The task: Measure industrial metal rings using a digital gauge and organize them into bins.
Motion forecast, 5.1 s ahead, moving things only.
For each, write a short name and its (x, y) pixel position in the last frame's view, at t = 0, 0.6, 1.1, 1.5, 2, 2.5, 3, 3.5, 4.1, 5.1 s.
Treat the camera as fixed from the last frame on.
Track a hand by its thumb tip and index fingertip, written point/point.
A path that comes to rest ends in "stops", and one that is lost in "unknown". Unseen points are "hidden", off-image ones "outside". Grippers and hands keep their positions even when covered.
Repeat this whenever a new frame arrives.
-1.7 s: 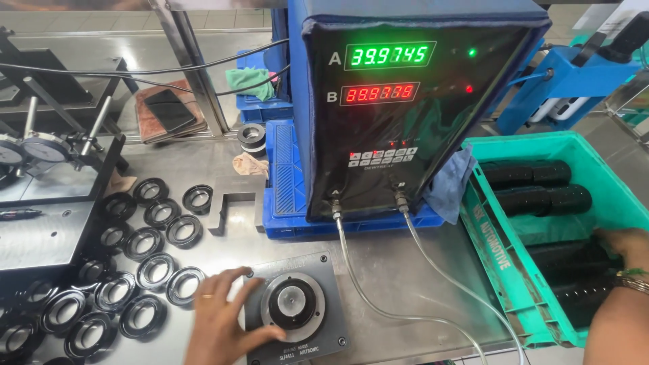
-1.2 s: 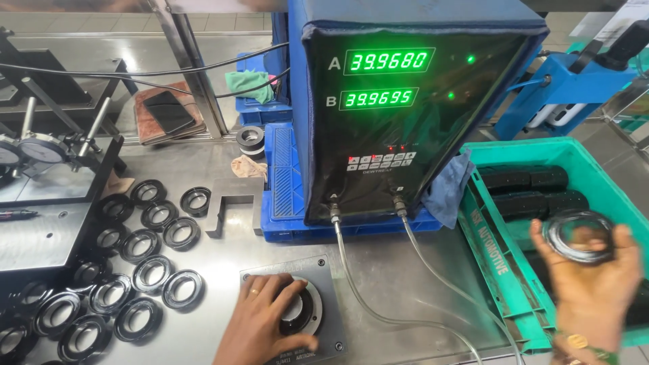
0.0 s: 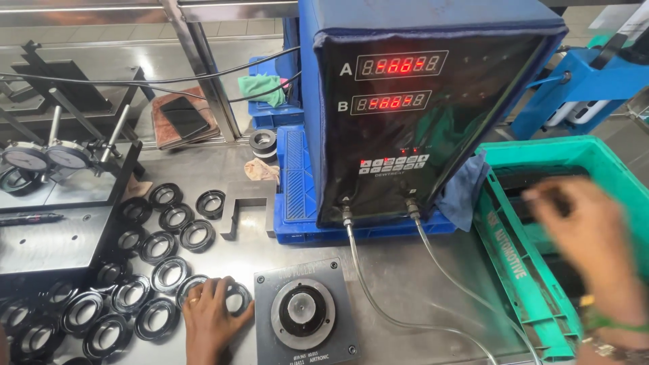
black metal ring: (234, 301) (222, 258) (250, 216) (233, 266) (177, 343) (173, 347) stops
black metal ring: (301, 308) (301, 308) (301, 308) (301, 308) (301, 308) (301, 308) (295, 296) (233, 274) (248, 237) (182, 293)
black metal ring: hidden hidden (619, 222) (528, 242) (505, 242) (488, 253) (381, 264) (290, 307) (294, 305) (295, 304)
left hand: (252, 303)/(230, 283) (245, 265)/(228, 260) (263, 230)/(257, 219) (248, 282)/(234, 274) (223, 306)/(213, 293) (298, 336)/(278, 270) (317, 312)/(289, 290) (250, 276)/(228, 284) (259, 253)/(254, 241) (303, 318)/(279, 277)

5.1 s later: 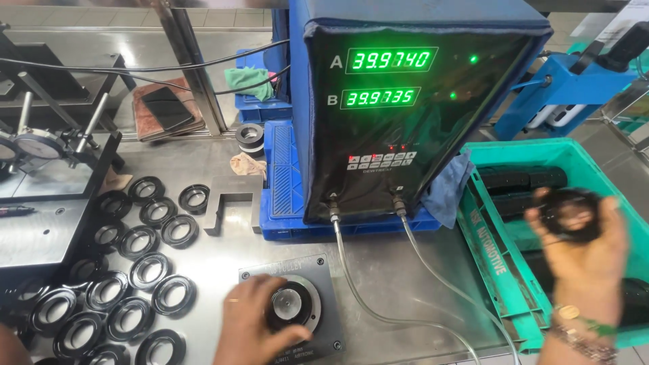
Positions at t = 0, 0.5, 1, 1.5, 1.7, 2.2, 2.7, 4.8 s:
black metal ring: (288, 305) (257, 277) (231, 258) (233, 218) (232, 244) (205, 294) (162, 344) (162, 344)
black metal ring: (570, 214) (338, 274) (281, 309) (287, 301) (287, 301) (287, 301) (292, 302) (200, 278)
black metal ring: hidden hidden hidden hidden hidden (572, 259) (510, 239) (282, 302)
left hand: (296, 320)/(272, 279) (285, 285)/(249, 258) (257, 262)/(234, 253) (240, 242)/(239, 224) (248, 254)/(230, 249) (227, 295)/(210, 281) (310, 325)/(289, 279) (265, 307)/(241, 279)
right hand: (613, 197)/(580, 194) (321, 298)/(335, 276) (274, 354)/(267, 307) (567, 201)/(587, 199) (577, 239)/(609, 253) (560, 241)/(573, 253) (518, 237)/(509, 224) unknown

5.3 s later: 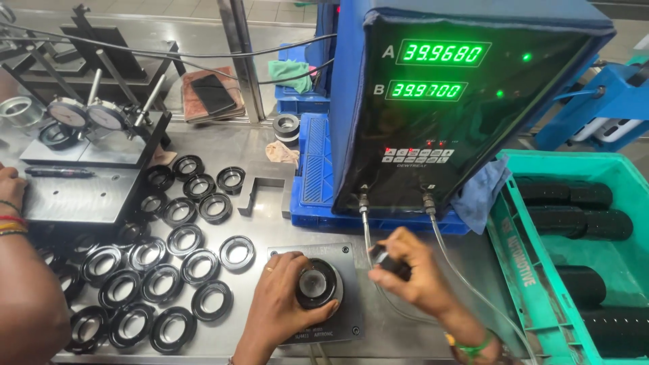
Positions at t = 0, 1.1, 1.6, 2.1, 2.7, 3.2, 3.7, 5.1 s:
black metal ring: (314, 283) (266, 210) (261, 234) (229, 246) (190, 238) (171, 253) stops
black metal ring: (390, 262) (308, 289) (311, 280) (311, 280) (311, 280) (311, 280) (315, 291) (263, 214)
black metal ring: hidden hidden hidden hidden hidden hidden (487, 247) (309, 296)
left hand: (333, 304)/(310, 263) (279, 225)/(266, 218) (276, 247)/(255, 241) (245, 269)/(226, 254) outside/(2, 311) (218, 258)/(205, 247) (338, 313)/(319, 266) (274, 229)/(267, 221)
right hand: (374, 275)/(379, 258) (308, 322)/(308, 276) (531, 221)/(538, 214) (540, 198)/(546, 190) (212, 268)/(201, 246) (289, 249)/(280, 236) (487, 244)/(478, 227) (456, 203)/(474, 180)

